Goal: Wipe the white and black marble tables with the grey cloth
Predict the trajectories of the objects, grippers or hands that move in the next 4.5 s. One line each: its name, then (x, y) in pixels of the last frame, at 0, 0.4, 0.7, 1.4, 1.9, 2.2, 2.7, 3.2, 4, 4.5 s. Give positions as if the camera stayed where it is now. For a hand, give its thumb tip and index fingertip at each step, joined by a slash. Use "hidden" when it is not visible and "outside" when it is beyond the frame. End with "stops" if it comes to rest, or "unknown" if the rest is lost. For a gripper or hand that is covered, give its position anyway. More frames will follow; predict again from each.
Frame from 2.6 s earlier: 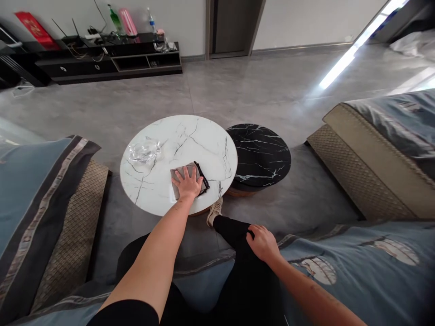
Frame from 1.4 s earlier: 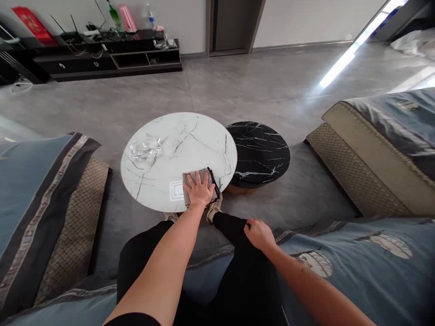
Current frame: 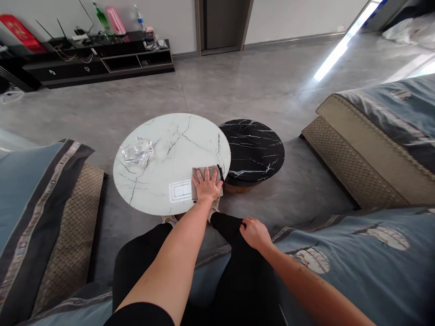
grey cloth with black trim: (207, 183) (209, 178) (211, 174) (216, 176) (223, 157) (220, 150) (183, 166) (140, 184) (151, 194) (208, 182)

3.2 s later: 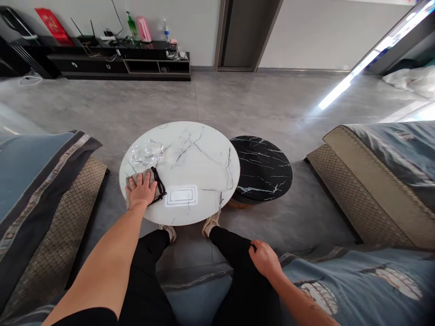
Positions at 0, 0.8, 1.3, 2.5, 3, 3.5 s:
grey cloth with black trim: (145, 187) (155, 199) (215, 195) (176, 210) (150, 196) (133, 180)
left hand: (154, 181)/(148, 174) (166, 193)/(155, 187) (229, 194)/(221, 182) (183, 218)/(185, 201) (159, 196)/(157, 183) (143, 175)/(136, 168)

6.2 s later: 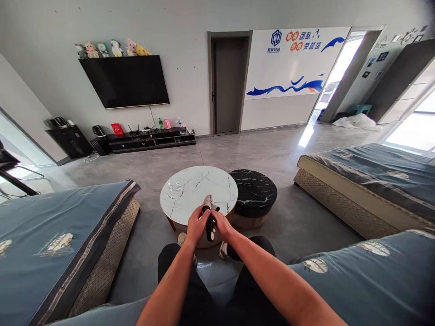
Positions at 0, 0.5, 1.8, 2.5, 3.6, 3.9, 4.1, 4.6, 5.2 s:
grey cloth with black trim: (209, 217) (208, 214) (202, 212) (206, 196) (209, 217) (208, 215) stops
left hand: (208, 210)/(209, 207) (198, 197)/(201, 200) (186, 208)/(185, 212) (194, 187)/(191, 190) (196, 241)/(202, 239) unknown

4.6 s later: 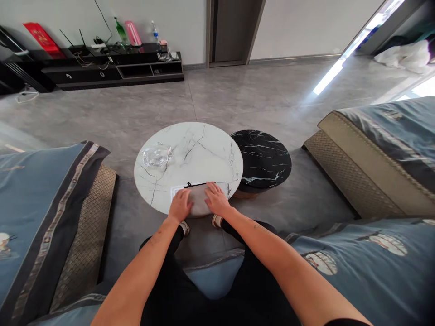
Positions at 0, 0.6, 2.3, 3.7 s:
grey cloth with black trim: (198, 199) (198, 201) (218, 182) (182, 189)
left hand: (191, 202)/(190, 191) (214, 205)/(212, 190) (228, 188)/(230, 178) (196, 182)/(186, 174)
right hand: (206, 200)/(203, 189) (234, 203)/(233, 192) (319, 253)/(318, 248) unknown

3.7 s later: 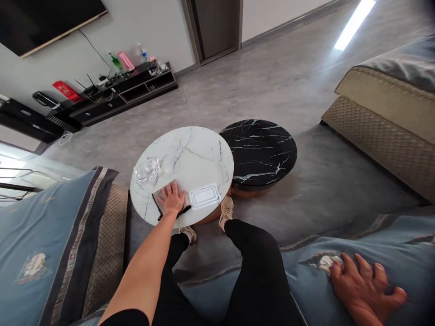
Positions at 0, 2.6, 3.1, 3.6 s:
grey cloth with black trim: (171, 200) (168, 207) (166, 210) (189, 186)
left hand: (184, 191)/(175, 183) (179, 199)/(171, 191) (175, 203)/(168, 194) (199, 177)/(189, 173)

